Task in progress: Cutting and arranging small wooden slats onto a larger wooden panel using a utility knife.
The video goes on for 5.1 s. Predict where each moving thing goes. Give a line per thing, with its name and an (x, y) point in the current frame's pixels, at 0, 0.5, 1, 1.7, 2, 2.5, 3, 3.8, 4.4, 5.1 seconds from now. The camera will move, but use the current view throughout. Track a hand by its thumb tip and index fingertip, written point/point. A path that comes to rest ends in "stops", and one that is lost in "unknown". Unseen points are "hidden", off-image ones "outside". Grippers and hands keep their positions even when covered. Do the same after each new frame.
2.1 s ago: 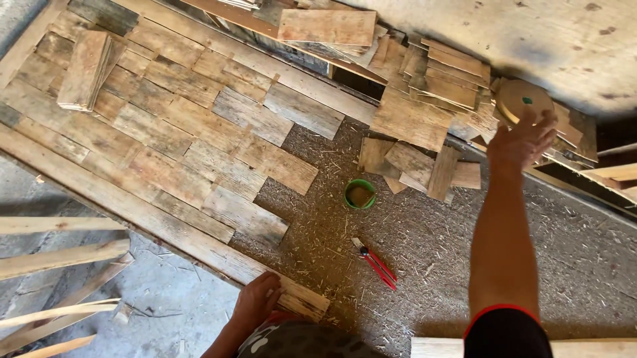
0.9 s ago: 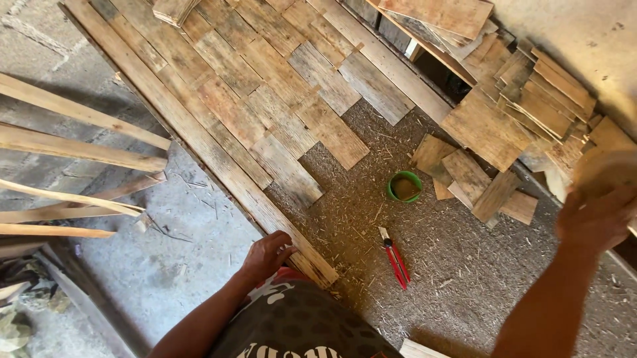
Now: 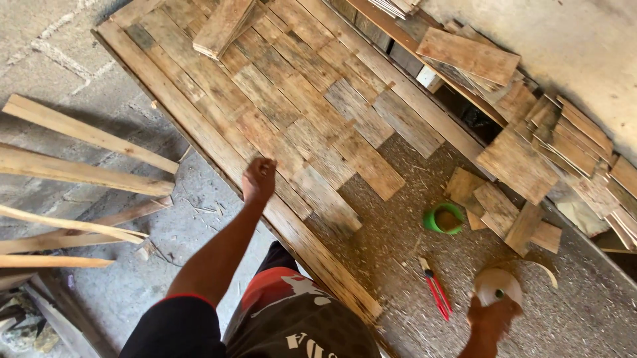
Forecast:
roll of brown paper tape: (498, 290) (517, 309) (517, 309) (517, 309) (517, 309) (517, 309) (517, 309) (517, 309) (517, 309) (528, 295)
stack of thin wooden slats: (225, 24) (225, 24) (259, 24) (262, 25) (264, 28) (269, 25) (351, 89) (380, 141) (403, 147) (403, 147)
red utility knife: (435, 288) (435, 288) (435, 288) (435, 288) (435, 288) (435, 288) (435, 288) (435, 288) (452, 296) outside
left hand: (275, 162)/(270, 163) (230, 56)/(228, 47) (256, 55)/(236, 33) (259, 54)/(237, 36) (259, 58)/(239, 37) (263, 57)/(245, 32) (329, 123)/(319, 103) (359, 161)/(353, 137) (394, 203)/(381, 180) (524, 285)/(526, 275)

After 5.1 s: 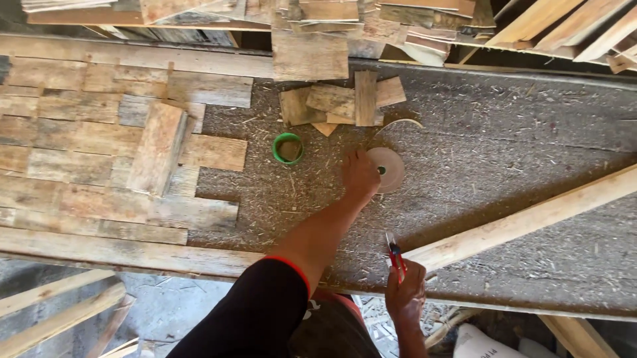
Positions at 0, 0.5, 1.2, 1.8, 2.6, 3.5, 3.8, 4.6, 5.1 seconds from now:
roll of brown paper tape: (382, 170) (375, 177) (338, 233) (349, 237) (337, 244) stops
red utility knife: (396, 259) (405, 255) (379, 238) (389, 251) (384, 254) (364, 245) (310, 255) (303, 239) (302, 235)
left hand: (372, 165)/(364, 156) (372, 174)/(360, 149) (337, 232)/(324, 209) (324, 209)/(324, 211) (272, 203)/(273, 203) (286, 224)/(291, 214) (289, 234)/(293, 219) (284, 239)/(292, 218) (286, 235)/(293, 212)
right hand: (393, 268)/(403, 260) (397, 263)/(403, 260) (357, 238)/(369, 240) (368, 244)/(379, 248) (362, 246)/(378, 251) (357, 250)/(363, 247) (315, 258)/(311, 247) (309, 242)/(308, 233) (311, 239)/(310, 229)

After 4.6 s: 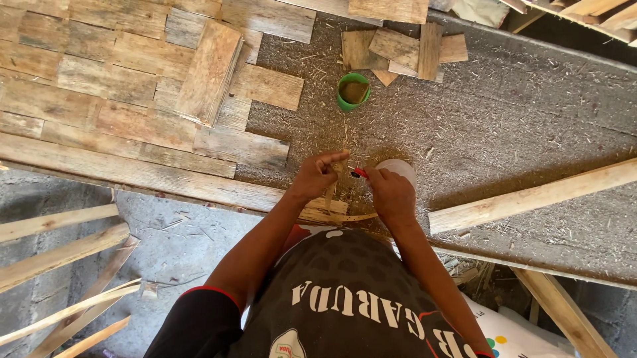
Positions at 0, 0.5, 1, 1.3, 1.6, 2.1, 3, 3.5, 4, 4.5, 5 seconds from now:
red utility knife: (361, 173) (359, 171) (359, 168) (354, 164) (364, 168) (371, 171) (360, 167) (355, 165) (369, 169) (376, 171) (364, 169)
left hand: (337, 175)/(347, 154) (337, 172)/(347, 149) (336, 171)/(346, 147) (338, 168)/(348, 145) (343, 162)/(341, 132) (343, 156)/(347, 147) (341, 166)/(351, 147) (342, 165)/(351, 146) (348, 160)/(345, 138) (339, 157)/(343, 144) (342, 162)/(349, 147)
right hand: (367, 178)/(366, 168) (367, 176)/(367, 165) (367, 173)/(368, 165) (368, 174)/(364, 161) (373, 179)/(373, 166) (382, 179)/(380, 168) (368, 174)/(368, 162) (371, 176)/(365, 160) (381, 180)/(379, 165) (384, 180)/(385, 169) (369, 178)/(373, 164)

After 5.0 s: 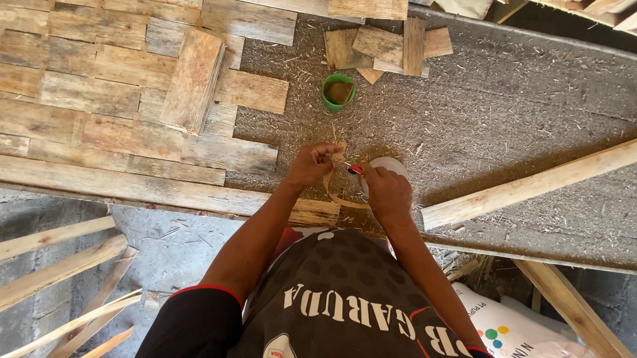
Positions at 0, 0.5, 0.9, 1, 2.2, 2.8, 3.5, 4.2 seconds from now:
red utility knife: (356, 169) (353, 167) (353, 165) (353, 165) (372, 166) (362, 164) (356, 163) (361, 160)
left hand: (335, 164)/(341, 148) (336, 163)/(343, 146) (336, 163)/(343, 145) (336, 162)/(343, 145) (341, 151)/(340, 146) (340, 158)/(343, 148) (341, 160)/(345, 147) (345, 159)/(344, 143)
right hand: (362, 178)/(365, 164) (360, 173)/(361, 162) (358, 174)/(361, 160) (359, 173)/(362, 160) (381, 174)/(381, 162) (375, 171)/(371, 157) stops

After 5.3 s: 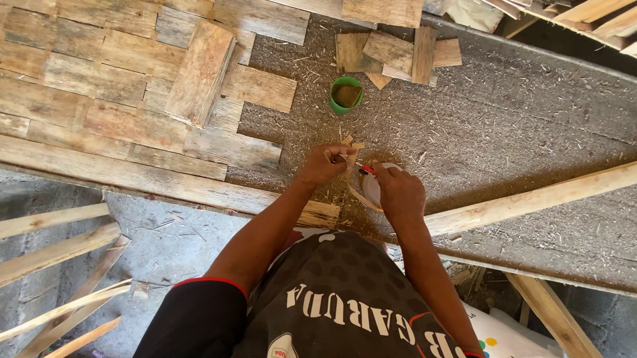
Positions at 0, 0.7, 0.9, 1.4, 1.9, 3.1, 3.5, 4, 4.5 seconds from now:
red utility knife: (367, 169) (365, 167) (365, 167) (364, 167) (364, 166) (366, 168) (397, 173) (398, 175) (389, 173)
left hand: (348, 164)/(354, 151) (349, 164)/(355, 149) (347, 164)/(354, 149) (346, 164)/(353, 149) (346, 164)/(353, 149) (349, 161)/(358, 136) (346, 134)/(327, 103) (344, 147)/(342, 135) (336, 153)/(339, 135)
right hand: (378, 178)/(376, 161) (379, 177)/(374, 161) (381, 176)/(374, 161) (379, 175)/(374, 160) (380, 174)/(373, 160) (377, 175)/(374, 168) (395, 179)/(398, 173) (395, 176)/(393, 169) (385, 178)/(383, 174)

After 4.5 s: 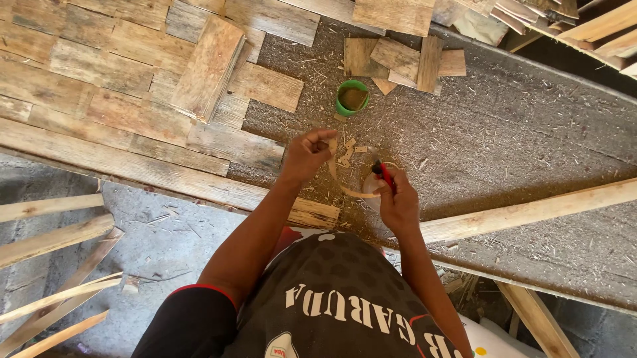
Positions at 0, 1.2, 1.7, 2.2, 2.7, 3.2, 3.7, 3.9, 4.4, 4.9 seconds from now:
red utility knife: (385, 176) (361, 171) (356, 170) (375, 174) (364, 174) (362, 172) (361, 170) (362, 171) (360, 170) (376, 172)
left hand: (334, 153)/(337, 136) (341, 168)/(352, 155) (344, 168)/(353, 146) (345, 159)/(347, 152) (344, 165)/(348, 152) (345, 168)/(351, 151) (344, 165)/(351, 151) (344, 166)/(350, 152) (348, 166)/(353, 154) (343, 154)/(351, 142)
right hand: (381, 181)/(379, 176) (370, 178)/(369, 171) (368, 178)/(365, 168) (384, 184)/(386, 179) (373, 180)/(373, 170) (369, 180)/(370, 170) (371, 179)/(371, 168) (367, 179)/(371, 169) (373, 182)/(369, 168) (387, 184)/(386, 176)

